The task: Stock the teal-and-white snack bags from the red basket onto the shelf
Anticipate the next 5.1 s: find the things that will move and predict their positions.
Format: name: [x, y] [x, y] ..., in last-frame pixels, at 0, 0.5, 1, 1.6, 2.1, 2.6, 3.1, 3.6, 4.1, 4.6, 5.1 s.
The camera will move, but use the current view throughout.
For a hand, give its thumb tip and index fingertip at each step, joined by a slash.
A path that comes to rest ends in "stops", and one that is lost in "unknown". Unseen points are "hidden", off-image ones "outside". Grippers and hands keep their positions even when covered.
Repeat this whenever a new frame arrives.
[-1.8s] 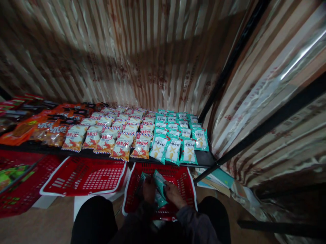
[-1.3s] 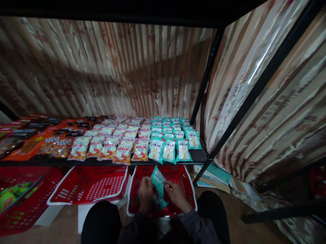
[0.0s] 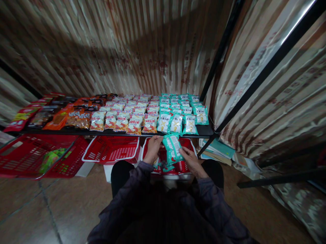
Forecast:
teal-and-white snack bag: [173, 148] [176, 146] [176, 152] [177, 152] [177, 152] [168, 140] [169, 140] [170, 146] [172, 148] stops
left hand: [165, 137]/[162, 139] [168, 153]/[164, 148] [167, 153]/[167, 151] [174, 163]/[171, 155] [174, 162]/[171, 155] [170, 151]/[166, 145] [170, 147]/[164, 142] [163, 135]/[160, 134] [161, 137]/[160, 138] [163, 137]/[163, 138] [161, 135]/[160, 137]
right hand: [179, 149]/[176, 148] [187, 142]/[187, 141] [179, 137]/[179, 138] [176, 134]/[176, 137] [176, 132]/[175, 134] [176, 147]/[176, 145] [176, 149]/[178, 144] [179, 151]/[180, 146] [183, 150]/[185, 150] stops

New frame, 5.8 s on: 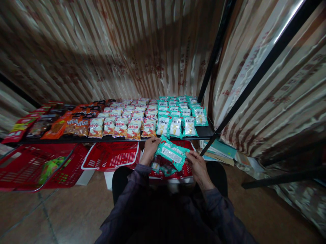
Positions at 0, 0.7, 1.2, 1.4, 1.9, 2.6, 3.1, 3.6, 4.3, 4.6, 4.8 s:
teal-and-white snack bag: [172, 153] [173, 151] [175, 151] [175, 150] [175, 150] [178, 149] [179, 149] [179, 150] stops
left hand: [162, 140]/[160, 142] [160, 142]/[161, 141] [164, 150]/[163, 144] [165, 152]/[164, 144] [163, 140]/[161, 141] [165, 138]/[165, 139] [168, 139]/[169, 141] [175, 145]/[173, 142] stops
right hand: [185, 153]/[186, 154] [187, 153]/[190, 155] [188, 154]/[190, 155] [187, 154]/[189, 155] [187, 156]/[189, 158] [189, 157]/[191, 159] [190, 157]/[192, 159] [191, 157]/[193, 159] [190, 157]/[192, 158] stops

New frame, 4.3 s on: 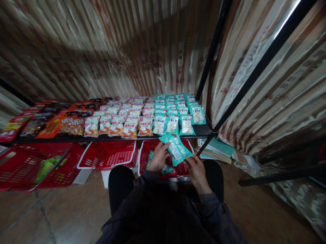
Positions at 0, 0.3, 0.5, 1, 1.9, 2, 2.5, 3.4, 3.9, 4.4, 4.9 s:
teal-and-white snack bag: [176, 148] [177, 149] [178, 149] [179, 149] [178, 149] [178, 149] [178, 149] [182, 150] [182, 151] [180, 154] [180, 153]
right hand: [186, 156]/[189, 157] [187, 155]/[190, 156] [188, 155]/[191, 155] [190, 155]/[192, 155] [190, 161]/[187, 151] [188, 163]/[184, 152] [189, 162]/[187, 160] [189, 159]/[190, 158] [189, 160]/[190, 161] stops

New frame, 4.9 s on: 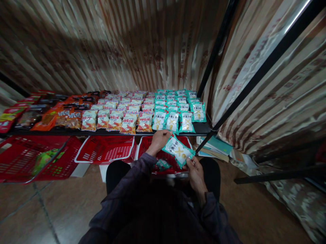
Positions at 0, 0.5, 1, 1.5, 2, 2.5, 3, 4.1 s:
teal-and-white snack bag: [179, 150] [187, 142] [195, 139] [199, 135] [204, 128] [204, 123] [203, 122] [202, 116]
left hand: [171, 133]/[170, 139] [180, 134]/[177, 139] [186, 129]/[183, 134] [193, 125]/[187, 131] [201, 118]/[193, 124] [205, 123]/[197, 116] [202, 122]/[193, 113] [199, 118]/[191, 108]
right hand: [186, 158]/[187, 158] [192, 151]/[193, 154] [195, 151]/[198, 151] [204, 146]/[202, 151] [205, 138]/[205, 143] [205, 133]/[204, 138] [206, 131]/[203, 135] [204, 129]/[203, 124]

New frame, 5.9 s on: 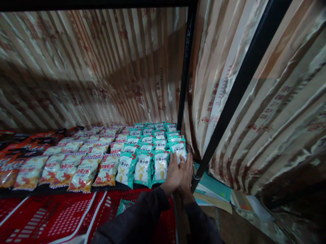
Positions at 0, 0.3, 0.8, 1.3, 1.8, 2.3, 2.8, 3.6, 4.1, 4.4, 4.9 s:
teal-and-white snack bag: [179, 152] [179, 151] [179, 151] [177, 152] [178, 150] [177, 149] [174, 147] [176, 147] [176, 146] [178, 146] [176, 143]
right hand: [179, 165]/[181, 156] [180, 159]/[181, 150] [178, 151]/[186, 143] [178, 150]/[184, 143] [177, 149]/[184, 142] [177, 148]/[184, 142] [176, 145]/[182, 140] [178, 145]/[182, 140] [182, 144]/[184, 141] [182, 143]/[185, 141] [179, 144]/[183, 139]

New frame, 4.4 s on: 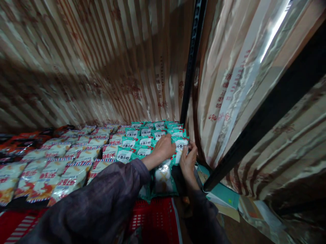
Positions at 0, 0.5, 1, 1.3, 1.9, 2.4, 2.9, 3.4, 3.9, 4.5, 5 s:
teal-and-white snack bag: [181, 149] [178, 145] [178, 145] [177, 144] [179, 147] [178, 147] [177, 154] stops
teal-and-white snack bag: [164, 179] [164, 179] [164, 179] [164, 179] [164, 179] [164, 179] [159, 176] [161, 177] [163, 176] [161, 167] [161, 164]
left hand: [172, 144]/[170, 139] [182, 151]/[182, 148] [180, 145]/[172, 142] [179, 144]/[172, 142] [180, 146]/[173, 143] [180, 151]/[177, 149] [172, 174]/[174, 168] [169, 188]/[171, 173] [169, 188]/[173, 173] [167, 175]/[169, 164] [167, 172]/[169, 164]
right hand: [186, 146]/[189, 142] [182, 146]/[187, 140] [181, 144]/[186, 138] [181, 142]/[187, 137] [181, 146]/[187, 139] [182, 151]/[188, 141] [175, 168]/[176, 157] [173, 171]/[173, 161] [173, 171]/[174, 161] [170, 164]/[172, 153] [170, 164]/[172, 152]

